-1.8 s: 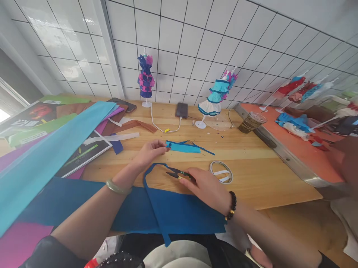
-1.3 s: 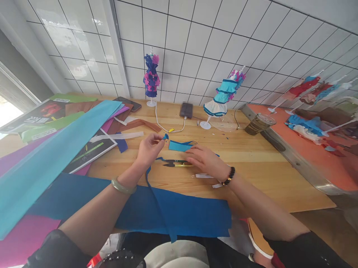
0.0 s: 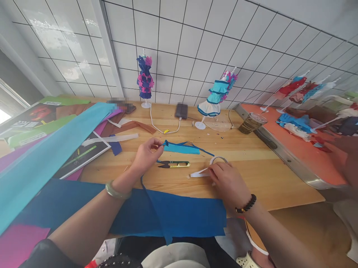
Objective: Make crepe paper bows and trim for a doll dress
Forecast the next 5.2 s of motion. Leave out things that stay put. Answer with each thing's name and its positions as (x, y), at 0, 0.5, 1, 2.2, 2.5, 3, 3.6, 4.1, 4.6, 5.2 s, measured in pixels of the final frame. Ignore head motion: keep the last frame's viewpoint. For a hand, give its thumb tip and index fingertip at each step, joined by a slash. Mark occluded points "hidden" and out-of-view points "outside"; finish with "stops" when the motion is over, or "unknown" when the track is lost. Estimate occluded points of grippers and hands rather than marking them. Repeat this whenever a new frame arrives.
roll of white double-sided tape: (219, 165) (224, 149) (203, 140) (203, 172) (202, 176) (198, 173) stops
small blue crepe paper bow: (166, 144) (173, 150) (173, 149) (171, 161) (170, 161) (169, 159) (167, 144) stops
left hand: (164, 147)/(163, 147) (172, 153)/(170, 154) (172, 153)/(171, 154) (167, 164)/(167, 162) (166, 163)/(167, 161) (166, 161)/(166, 159) (167, 147)/(165, 149) stops
right hand: (212, 168)/(212, 171) (217, 157)/(213, 155) (199, 150)/(196, 149) (196, 180)/(189, 169) (199, 168)/(194, 167) (175, 162)/(178, 170) (176, 158)/(174, 164) (176, 154)/(174, 162) (176, 154)/(174, 160) (174, 157)/(169, 158)

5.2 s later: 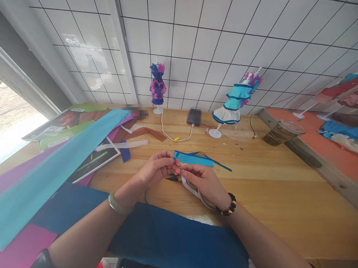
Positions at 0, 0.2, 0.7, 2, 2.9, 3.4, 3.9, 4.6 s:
roll of white double-sided tape: (210, 197) (204, 198) (206, 201) (201, 202) stops
small blue crepe paper bow: (177, 156) (176, 157) (173, 155) (175, 157) (174, 154) (182, 159) (184, 160) (185, 160)
left hand: (175, 161)/(172, 160) (175, 160)/(172, 160) (172, 160)/(170, 159) (173, 160)/(172, 159) (174, 157)/(172, 157) (178, 165)/(180, 164) stops

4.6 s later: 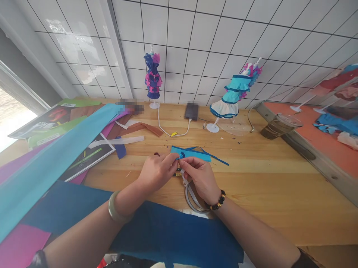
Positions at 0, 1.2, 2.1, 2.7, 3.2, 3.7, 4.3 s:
left hand: (174, 161)/(176, 160) (175, 159)/(176, 160) (180, 160)/(178, 161) (178, 156)/(178, 162) (182, 163)/(180, 161) (181, 164)/(179, 162) (178, 172)/(176, 163)
right hand: (180, 161)/(180, 164) (180, 161)/(176, 161) (183, 160)/(181, 163) (183, 159)/(184, 165) (185, 160)/(183, 164) (182, 162)/(184, 168) (183, 163)/(186, 169)

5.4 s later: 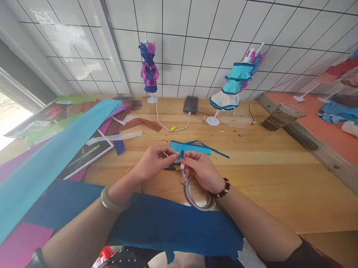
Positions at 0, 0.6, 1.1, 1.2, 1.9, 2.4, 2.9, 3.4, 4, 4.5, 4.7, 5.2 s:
left hand: (178, 156)/(177, 159) (177, 156)/(174, 161) (178, 155)/(174, 155) (177, 154)/(176, 155) (176, 157)/(180, 153) (175, 155)/(178, 153) (173, 154)/(177, 154) stops
right hand: (179, 158)/(183, 161) (180, 159)/(179, 164) (181, 156)/(182, 162) (181, 155)/(182, 161) (184, 154)/(182, 154) (183, 157)/(180, 154) (182, 157)/(179, 154) (183, 156)/(181, 154) (182, 155)/(181, 154) (182, 155)/(182, 157) stops

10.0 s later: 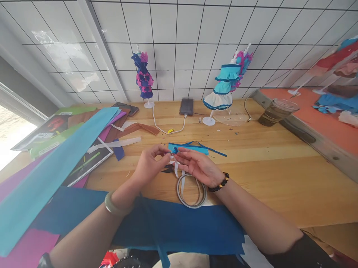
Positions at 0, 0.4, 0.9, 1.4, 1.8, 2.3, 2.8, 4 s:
yellow and black thread snips: (171, 169) (171, 169) (171, 169) (181, 168) (182, 165) (196, 148) (185, 164) (187, 164)
roll of white double-sided tape: (192, 191) (192, 189) (180, 189) (186, 194) stops
small blue crepe paper bow: (175, 150) (177, 155) (171, 155) (172, 157) (174, 163) (175, 159) (175, 157) (179, 161)
left hand: (170, 155)/(169, 154) (174, 158)/(171, 158) (167, 156)/(164, 155) (169, 158)/(166, 157) (172, 164)/(171, 162) (173, 160)/(171, 160) (173, 158)/(171, 157) (176, 164)/(177, 163)
right hand: (183, 154)/(181, 149) (185, 152)/(183, 150) (186, 155)/(183, 153) (180, 169)/(181, 173) (182, 167)/(185, 171) (199, 147)/(193, 147) (188, 168)/(180, 169) (187, 166)/(182, 169)

